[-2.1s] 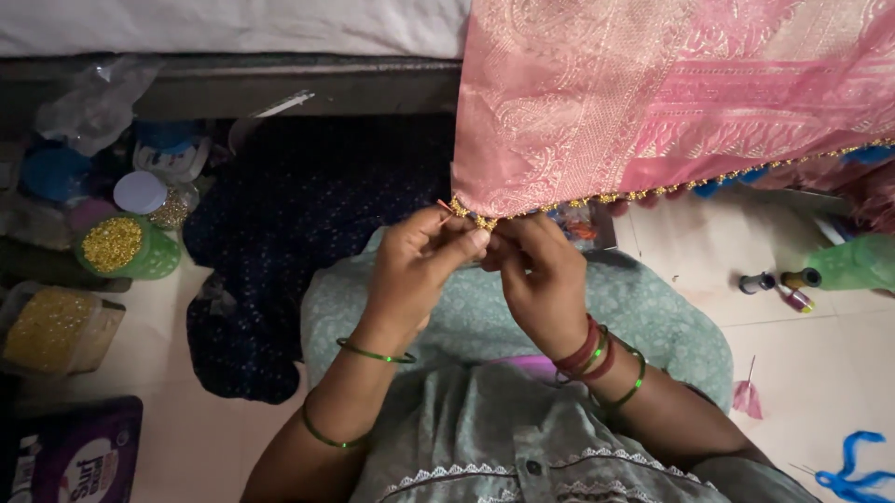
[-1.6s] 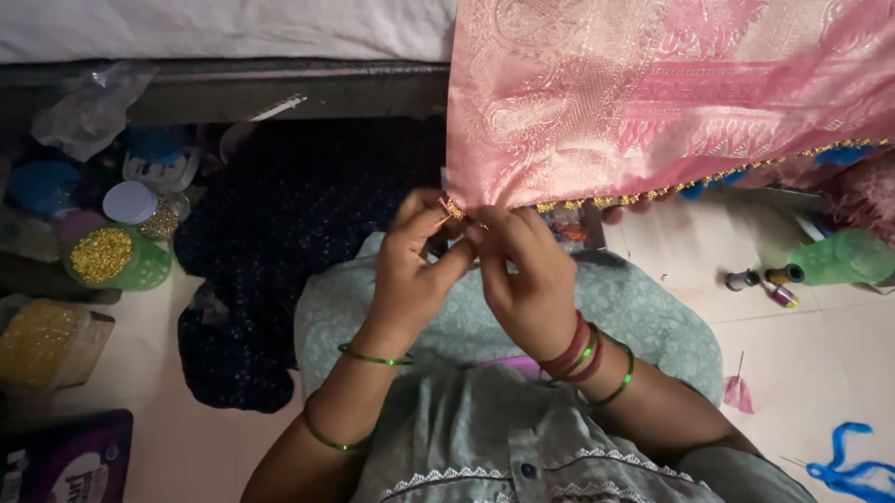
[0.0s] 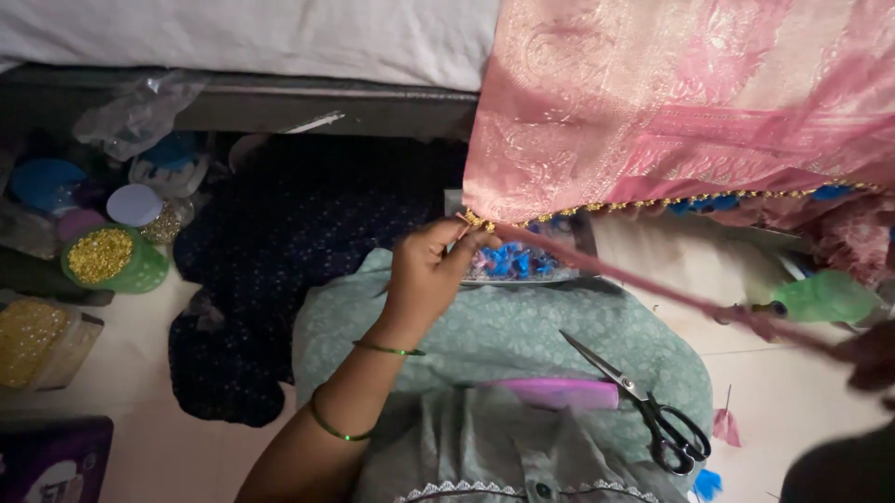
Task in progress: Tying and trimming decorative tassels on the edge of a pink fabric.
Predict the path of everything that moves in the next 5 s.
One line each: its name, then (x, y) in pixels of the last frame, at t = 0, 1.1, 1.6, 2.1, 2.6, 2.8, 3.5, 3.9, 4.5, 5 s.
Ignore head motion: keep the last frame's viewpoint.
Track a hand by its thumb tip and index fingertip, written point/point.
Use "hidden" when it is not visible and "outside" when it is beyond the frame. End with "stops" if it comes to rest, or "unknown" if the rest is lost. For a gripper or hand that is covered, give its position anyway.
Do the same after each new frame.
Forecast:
pink fabric with beaded edge: (650, 112) (659, 136) (649, 147) (634, 156) (634, 144) (636, 145) (633, 147) (628, 150) (637, 138) (584, 187)
dusty pink tassel thread bundle: hidden (554, 344) (507, 265) (497, 266) (524, 357) (522, 340) (486, 298) (486, 280) (487, 296) (508, 286)
left hand: (482, 234)/(491, 236) (490, 253)/(494, 245) (485, 266)/(493, 252) (483, 277)/(484, 276) (483, 271)/(483, 257) (502, 254)/(502, 262) (490, 262)/(491, 254) (486, 264)/(498, 278) (486, 256)/(481, 241) (509, 247)/(517, 249)

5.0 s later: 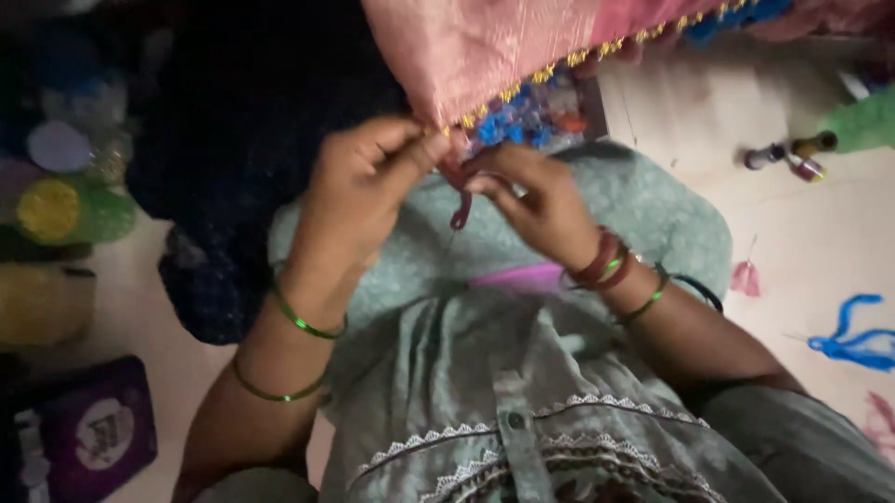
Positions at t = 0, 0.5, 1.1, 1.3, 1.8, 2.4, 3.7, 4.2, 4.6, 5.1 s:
pink fabric with beaded edge: (531, 28) (522, 11) outside outside outside outside outside outside outside outside
dusty pink tassel thread bundle: (460, 189) (429, 188) (430, 177) (432, 195) (410, 213) (415, 218) (413, 191) (447, 193) (440, 154) (437, 172)
pink plastic comb: (524, 278) (560, 290) (545, 178) (540, 207) (529, 159) (532, 158) (549, 238) (603, 208) (480, 299) (480, 299)
left hand: (442, 141)/(457, 140) (423, 114)/(450, 134) (431, 129)/(452, 148) (431, 135)/(450, 151) (432, 139)/(449, 156) (432, 137)/(445, 151) (418, 134)/(437, 148) (433, 149)/(450, 144) (437, 162)/(449, 160) (421, 155)/(415, 138)
right hand: (479, 183)/(479, 176) (545, 298)/(523, 287) (546, 186)/(494, 187) (532, 198)/(493, 195) (532, 173)/(494, 162) (534, 161)/(493, 153) (543, 246)/(533, 238) (569, 214)/(598, 202) (498, 251)/(485, 222) (455, 165)/(444, 177)

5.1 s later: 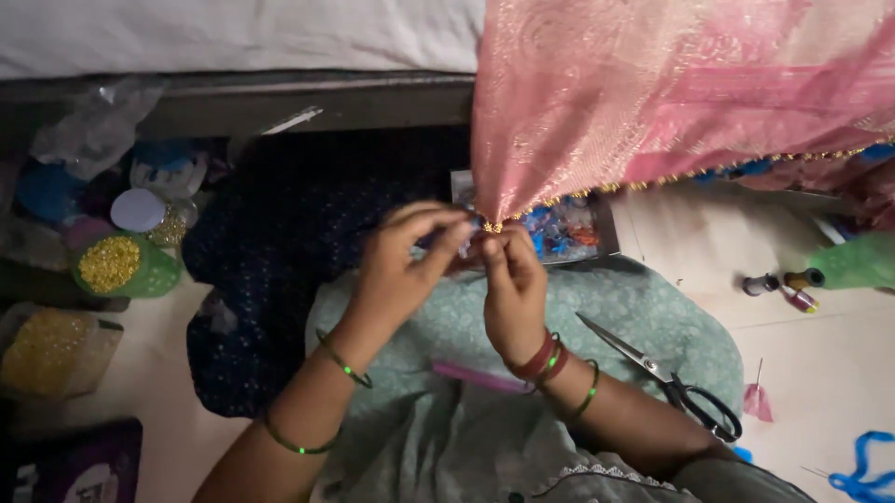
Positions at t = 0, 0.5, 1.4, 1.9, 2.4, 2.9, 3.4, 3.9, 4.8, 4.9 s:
pink fabric with beaded edge: (654, 91) (685, 80) (738, 57) (711, 69) (705, 56) (675, 81) (644, 71) (641, 77) (690, 55) (694, 54)
dusty pink tassel thread bundle: (475, 247) (488, 234) (496, 262) (484, 241) (485, 251) (490, 219) (482, 218) (481, 261) hidden hidden
thin gold thread: hidden hidden hidden hidden hidden hidden (469, 238) (480, 271) (479, 227) (479, 224)
left hand: (465, 232)/(461, 218) (483, 247)/(485, 238) (496, 231)/(505, 245) (479, 219)/(475, 215) (487, 227)/(487, 231) (475, 199)/(493, 199) (479, 217)/(496, 218) (484, 216)/(500, 221) (476, 232)/(483, 217) (469, 224)/(473, 212)
right hand: (490, 244)/(479, 252) (506, 236)/(500, 220) (506, 258)/(490, 271) outside (645, 218)/(635, 201) (697, 284)/(691, 280) (509, 284)/(490, 245) (489, 303)/(492, 239) (456, 213)/(434, 203) (450, 198)/(435, 191)

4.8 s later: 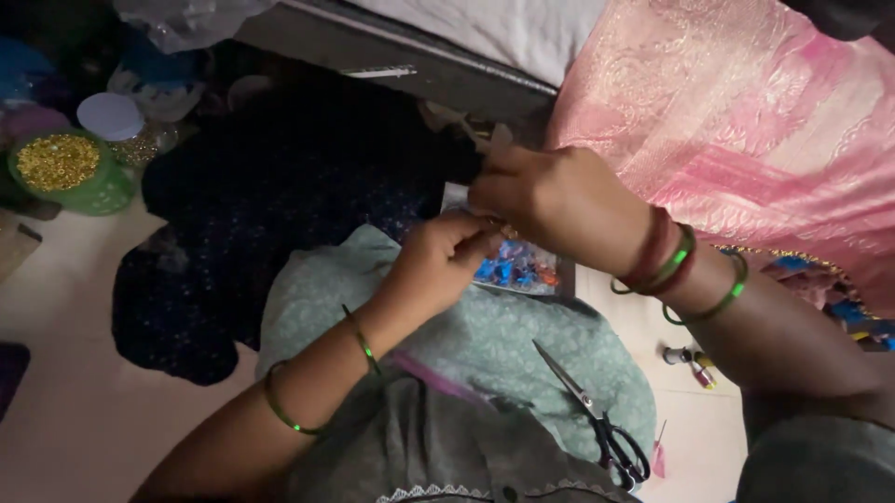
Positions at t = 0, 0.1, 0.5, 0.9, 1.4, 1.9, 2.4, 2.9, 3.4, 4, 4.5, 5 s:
pink fabric with beaded edge: (727, 140) (731, 140) (717, 140) (700, 135) (730, 134) (715, 130) (735, 133) (707, 134) (692, 134) (688, 133) (674, 133) (670, 136)
dusty pink tassel thread bundle: hidden hidden hidden hidden hidden hidden hidden (517, 251) (499, 252) (481, 248) (480, 258) (474, 252)
thin gold thread: (505, 240) (506, 236) (513, 213) (507, 228) (508, 228) (509, 229) (513, 236) (517, 243) (503, 238) (500, 223) (493, 227) (486, 218)
left hand: (497, 244)/(505, 232) (492, 235)/(497, 224) (493, 234)/(493, 225) (490, 238)/(494, 231) (493, 237)/(493, 228) (492, 243)/(497, 235) (497, 235)/(490, 231) (510, 246)/(510, 242) (492, 221)/(485, 227) (490, 218)/(487, 214) (483, 200)/(485, 233) (475, 205)/(464, 216)
right hand: (499, 219)/(483, 204) (495, 204)/(485, 194) (527, 206)/(526, 186) (531, 251)/(522, 235) (498, 201)/(488, 193) (529, 248)/(524, 230) (499, 211)/(502, 206) (530, 241)/(527, 238) (522, 237)/(514, 237) (516, 236)/(515, 239) (512, 236)/(510, 240) (507, 237)/(508, 240)

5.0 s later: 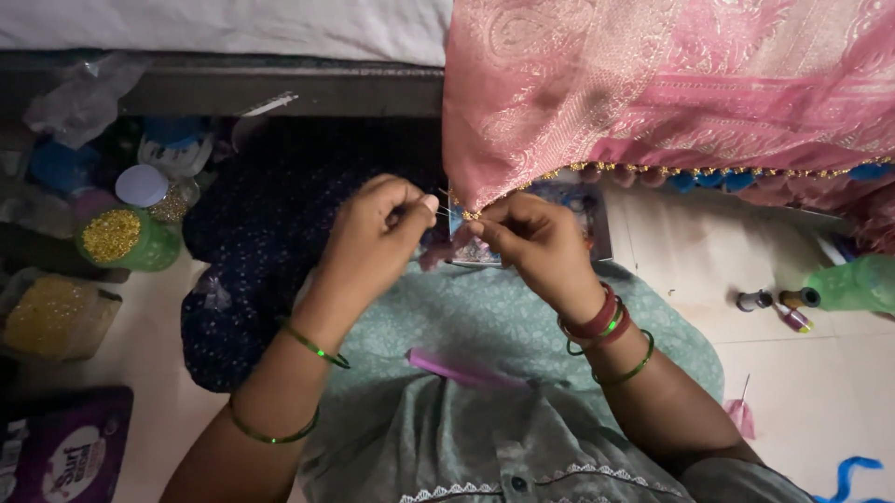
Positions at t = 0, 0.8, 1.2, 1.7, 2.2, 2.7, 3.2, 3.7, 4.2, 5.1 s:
pink fabric with beaded edge: (629, 84) (630, 87) (635, 84) (632, 80) (626, 87) (637, 100) (629, 98) (632, 96) (624, 96) (621, 91)
dusty pink tassel thread bundle: (446, 249) (449, 252) (465, 238) (453, 239) (467, 240) (474, 247) (478, 249) hidden hidden (471, 244)
thin gold thread: (450, 212) (434, 234) (442, 228) (454, 219) (468, 238) (471, 249) (488, 247) hidden hidden hidden
left hand: (433, 203)/(427, 216) (445, 315)/(452, 321) (440, 238)/(438, 211) (433, 215)/(432, 212) (458, 250)/(451, 250) (466, 270)/(462, 264) (481, 257)/(478, 246) (471, 255)/(467, 250) (468, 249)/(464, 246) (483, 269)/(475, 257)
right hand: (477, 227)/(480, 230) (479, 228)/(481, 231) (478, 230)/(483, 232) (477, 228)/(481, 227) (486, 233)/(491, 223) (509, 243)/(498, 225) (513, 271)/(498, 253) (485, 250)/(467, 221) (491, 245)/(475, 223) (486, 252)/(485, 247)

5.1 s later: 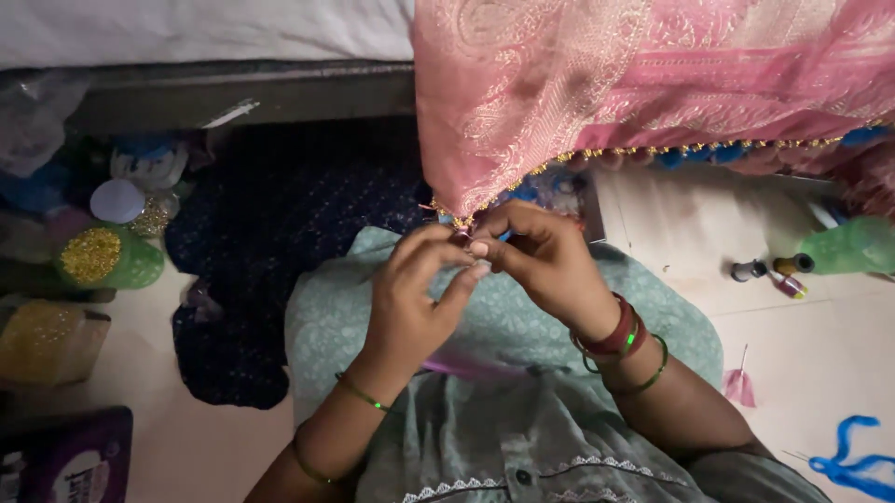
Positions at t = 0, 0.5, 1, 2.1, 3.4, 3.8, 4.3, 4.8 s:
dusty pink tassel thread bundle: (463, 239) (459, 260) (458, 256) (472, 235) (465, 241) (466, 246) (463, 256) (474, 233)
thin gold thread: hidden (465, 238) (468, 240) (474, 248) hidden (478, 257) (472, 240) hidden
left hand: (476, 264)/(467, 253) (438, 242)/(449, 215) (441, 253)/(457, 228) (458, 238)/(456, 227) (462, 246)/(456, 242) (467, 252)/(459, 245) (440, 240)/(441, 241) (462, 256)/(459, 249)
right hand: (478, 246)/(477, 242) (486, 250)/(486, 243) (487, 243)/(490, 237) (494, 255)/(491, 241) (485, 249)/(478, 232) (496, 246)/(499, 222) (501, 237)/(509, 232) (482, 265)/(481, 259)

